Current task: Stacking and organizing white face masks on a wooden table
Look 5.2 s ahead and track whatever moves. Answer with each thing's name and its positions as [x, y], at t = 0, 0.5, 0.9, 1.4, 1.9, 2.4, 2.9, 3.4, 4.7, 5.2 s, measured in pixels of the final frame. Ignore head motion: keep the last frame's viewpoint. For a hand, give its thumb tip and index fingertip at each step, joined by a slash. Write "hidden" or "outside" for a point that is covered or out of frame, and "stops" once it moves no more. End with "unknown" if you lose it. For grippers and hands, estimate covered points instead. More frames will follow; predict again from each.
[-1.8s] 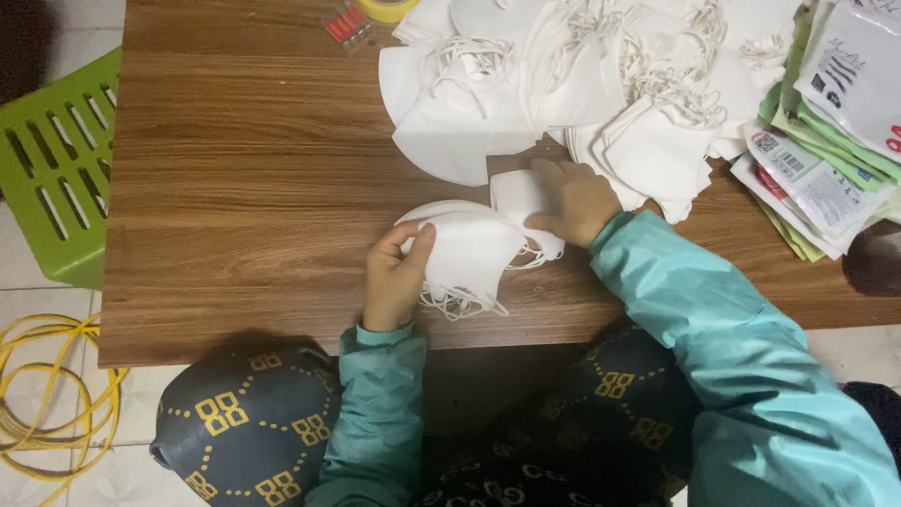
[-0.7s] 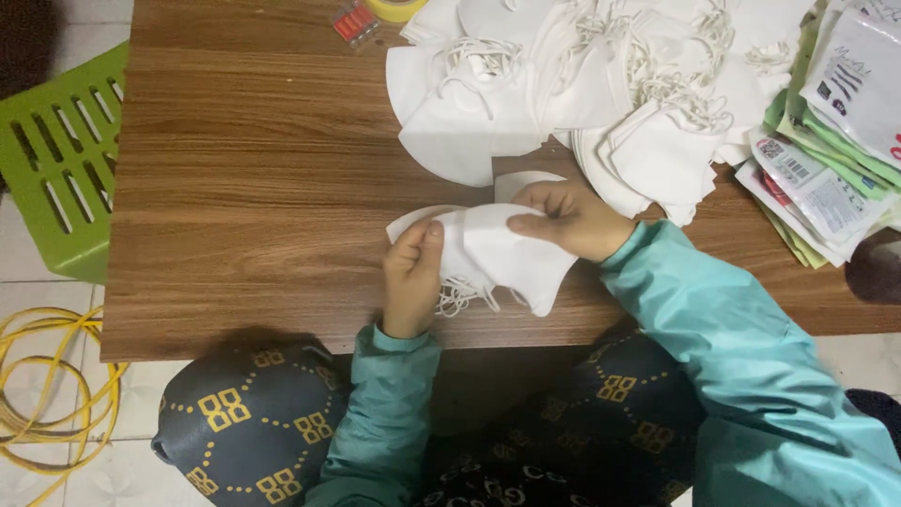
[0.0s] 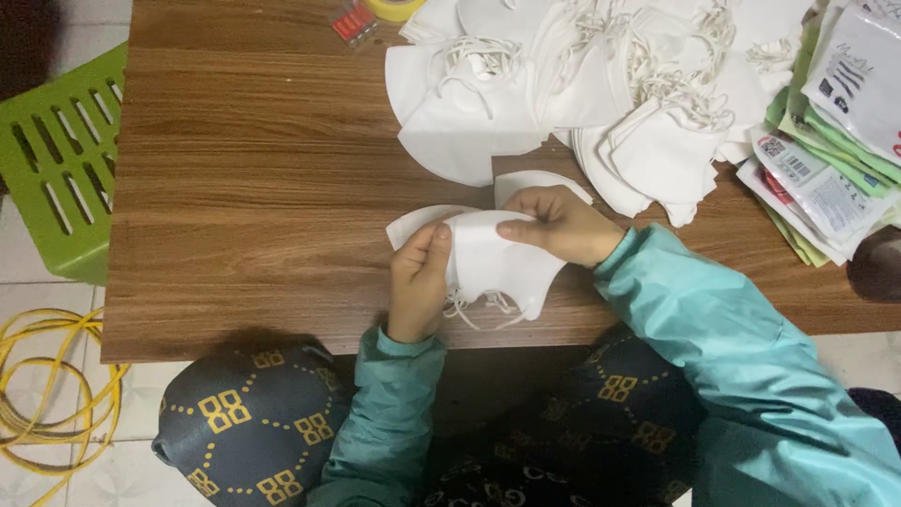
stack of white face masks: [453, 256] [465, 258] [451, 247] [453, 247] [449, 244] [458, 255] [472, 256] [468, 251] [357, 234] [341, 232]
white folded face mask: [504, 261] [493, 254] [454, 243] hidden hidden hidden hidden hidden hidden hidden
white folded face mask: [532, 190] [532, 190] [532, 190] [535, 217] [543, 193] [478, 255] [475, 253] [457, 247] hidden hidden
left hand: [443, 227]/[463, 226] [442, 231]/[455, 228] [402, 218]/[409, 205] [405, 219]/[415, 205] [402, 218]/[408, 203] [430, 219]/[443, 204] [433, 223]/[447, 211] [423, 223]/[438, 220] [324, 198]/[340, 179] [298, 199]/[315, 174]
right hand: [498, 231]/[498, 226] [500, 221]/[499, 217] [535, 215]/[541, 175] [539, 216]/[545, 193] [548, 186]/[561, 148] [495, 230]/[488, 209] [486, 235]/[484, 205] [496, 216]/[495, 206] [482, 136]/[543, 72] [471, 136]/[539, 64]

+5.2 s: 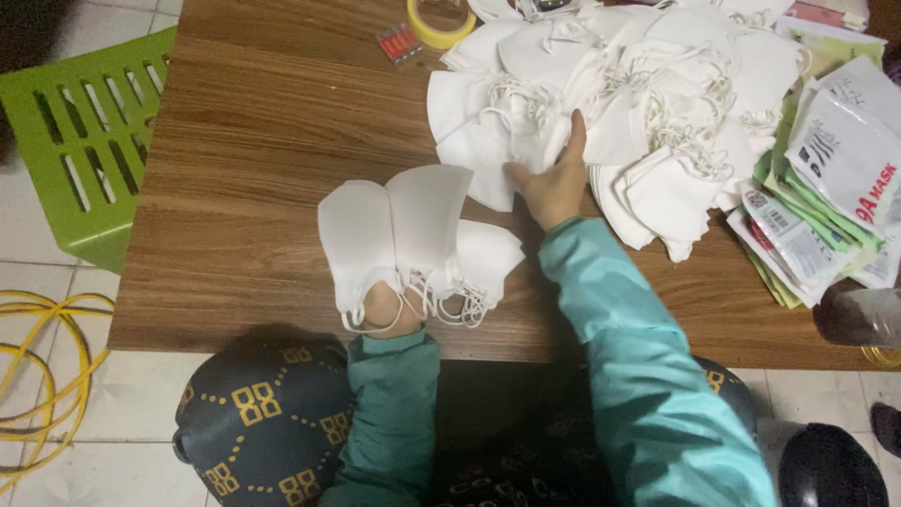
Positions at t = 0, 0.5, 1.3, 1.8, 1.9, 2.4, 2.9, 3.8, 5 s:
stack of white face masks: [408, 239] [432, 245] [492, 267] [501, 275] [501, 275] [503, 276] [502, 274] [515, 279] [514, 274]
small bunch of white face masks: [514, 152] [585, 193] [601, 232] [681, 236] stops
white folded face mask: hidden hidden hidden [577, 234] [580, 234] [593, 237] [593, 217] [529, 273] [518, 275]
left hand: [376, 204]/[388, 182] [379, 234]/[388, 207] [454, 229]/[453, 216] [471, 240]/[474, 231] [474, 239]/[476, 231] [472, 241]/[476, 232] [473, 242]/[475, 230] [500, 253]/[492, 235] [482, 250]/[495, 233]
right hand: [511, 163]/[583, 107] [609, 207]/[613, 181] [578, 228]/[572, 197] [583, 232]/[582, 197] [587, 225]/[581, 202] [602, 209]/[584, 205] [618, 188]/[620, 180] [557, 232]/[553, 227] [584, 229]/[586, 217]

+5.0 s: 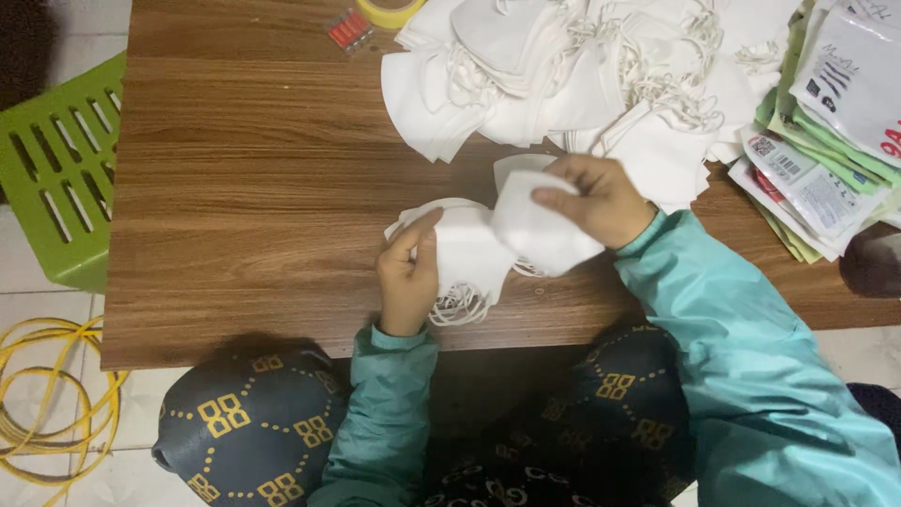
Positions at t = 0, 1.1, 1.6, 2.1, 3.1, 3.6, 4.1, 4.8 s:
stack of white face masks: [465, 253] [475, 269] [474, 262] [470, 259] [469, 265] [463, 259] stops
white folded face mask: [542, 225] [503, 272] [484, 259] hidden hidden hidden hidden hidden
white folded face mask: hidden hidden [545, 212] [549, 205] [504, 263] [467, 252] hidden hidden
left hand: [428, 232]/[439, 214] [457, 238]/[459, 230] [444, 234]/[449, 230] [437, 231]/[438, 226] [457, 239]/[467, 230] [415, 225]/[425, 224] [419, 227]/[433, 222] [427, 228]/[435, 218]
right hand: [534, 198]/[537, 185] [490, 227]/[490, 221] [537, 211]/[542, 173] [559, 163]/[561, 155] [505, 215]/[500, 212] [533, 215]/[541, 172] [537, 215]/[550, 182] [552, 176]/[557, 165]

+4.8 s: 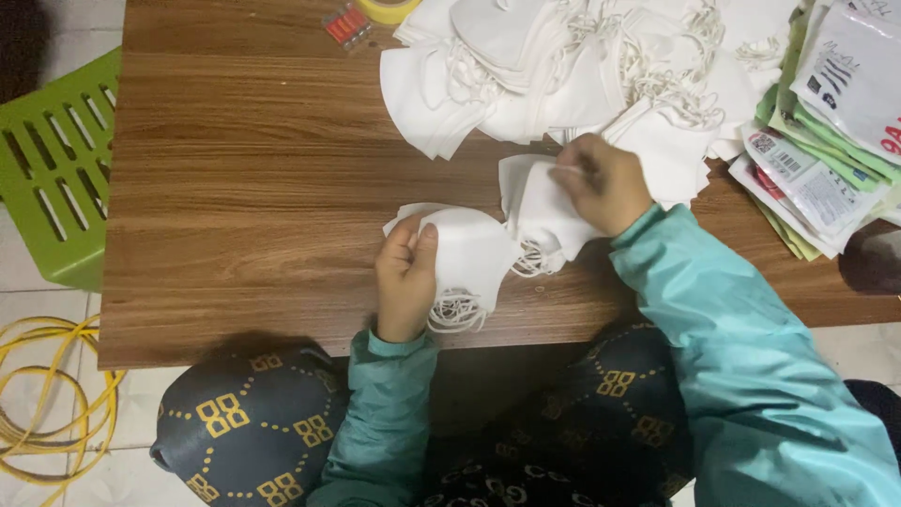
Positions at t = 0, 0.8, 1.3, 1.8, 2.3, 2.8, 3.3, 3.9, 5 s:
white folded face mask: [555, 208] [519, 275] [451, 232] hidden hidden hidden hidden hidden hidden
white folded face mask: hidden hidden [546, 214] [546, 214] [546, 214] [551, 218] [551, 225] [498, 267] [491, 259]
left hand: [428, 226]/[436, 216] [465, 236]/[478, 223] [394, 216]/[401, 202] [437, 229]/[441, 214] [441, 230]/[447, 214] [441, 230]/[447, 215] [439, 227]/[449, 212] [459, 231]/[460, 209] [453, 232]/[456, 209]
right hand: [554, 173]/[558, 162] [492, 232]/[495, 217] [535, 207]/[543, 169] [536, 217]/[546, 173] [532, 216]/[554, 181] [557, 195]/[560, 185] [546, 173]/[547, 163] [491, 219]/[486, 212] [544, 214]/[543, 177]

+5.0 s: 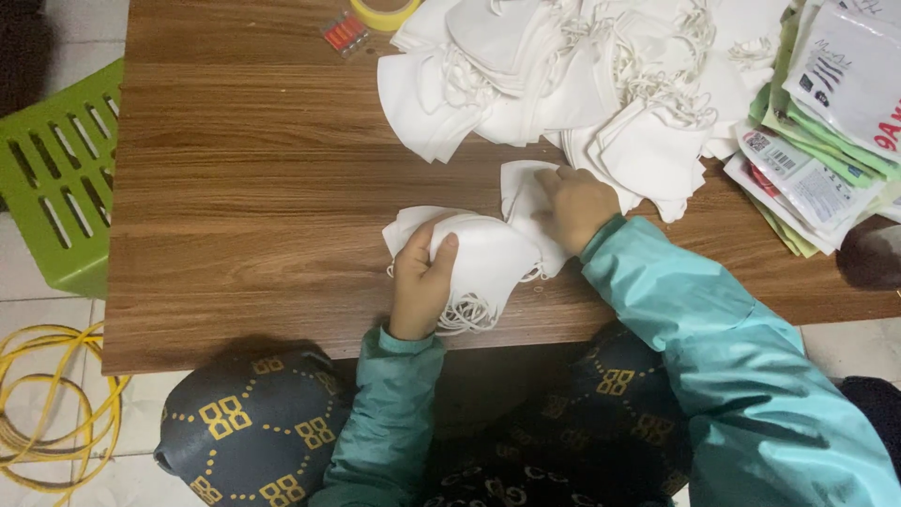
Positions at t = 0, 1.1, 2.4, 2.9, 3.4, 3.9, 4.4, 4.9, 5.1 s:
white folded face mask: [542, 214] [572, 192] [490, 256] hidden hidden hidden hidden hidden hidden
white folded face mask: hidden hidden hidden [544, 214] [563, 181] [601, 150] [509, 268] [486, 260] hidden
left hand: [451, 233]/[453, 211] [448, 229]/[450, 210] [449, 235]/[448, 212] [453, 242]/[462, 222] [450, 244]/[461, 231] [452, 246]/[471, 240] [465, 242]/[465, 230] [453, 239]/[454, 237] [453, 239]/[455, 240]
right hand: [541, 215]/[539, 178] [583, 148]/[585, 139] [528, 198]/[533, 183] [539, 222]/[547, 179] [578, 149]/[579, 141] [645, 110]/[653, 106] [480, 236]/[486, 233] [543, 216]/[554, 177] [542, 218]/[552, 184]

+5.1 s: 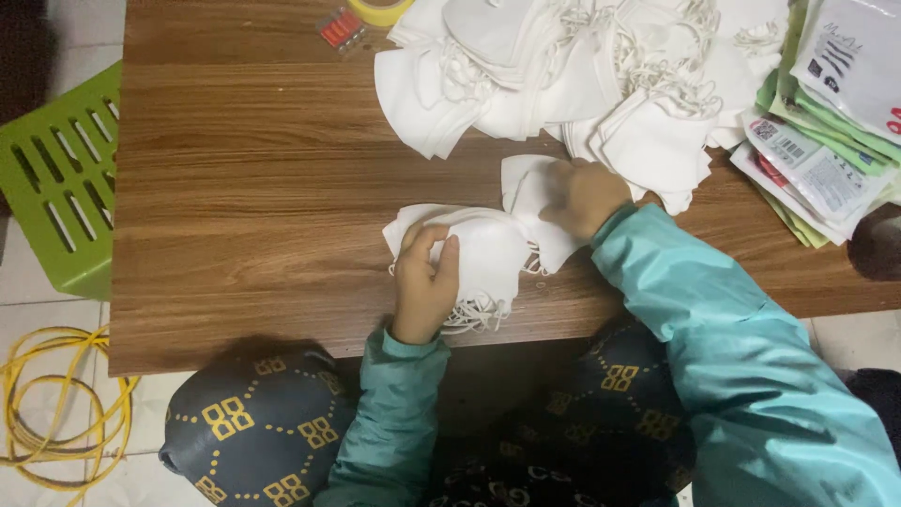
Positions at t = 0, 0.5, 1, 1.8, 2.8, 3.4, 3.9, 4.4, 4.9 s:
white folded face mask: [548, 211] [550, 168] [519, 254] [492, 254] hidden hidden hidden hidden hidden
white folded face mask: hidden hidden hidden [541, 202] [524, 246] [470, 236] [469, 237] hidden hidden
white folded face mask: hidden hidden hidden hidden [524, 165] [524, 170] [525, 180] [533, 185] [499, 249]
left hand: [450, 236]/[453, 237] [430, 238]/[434, 225] [440, 229]/[454, 218] [435, 230]/[446, 223] [435, 227]/[446, 219] [411, 226]/[417, 211] [413, 223]/[415, 213] [442, 224]/[443, 205] [470, 233]/[466, 213]
right hand: [542, 213]/[552, 179] [576, 133]/[584, 123] [505, 222]/[504, 214] [539, 213]/[545, 172] [515, 217]/[514, 206] [536, 170]/[541, 146] [544, 191]/[544, 168] [553, 194]/[552, 160] [505, 254]/[508, 223]

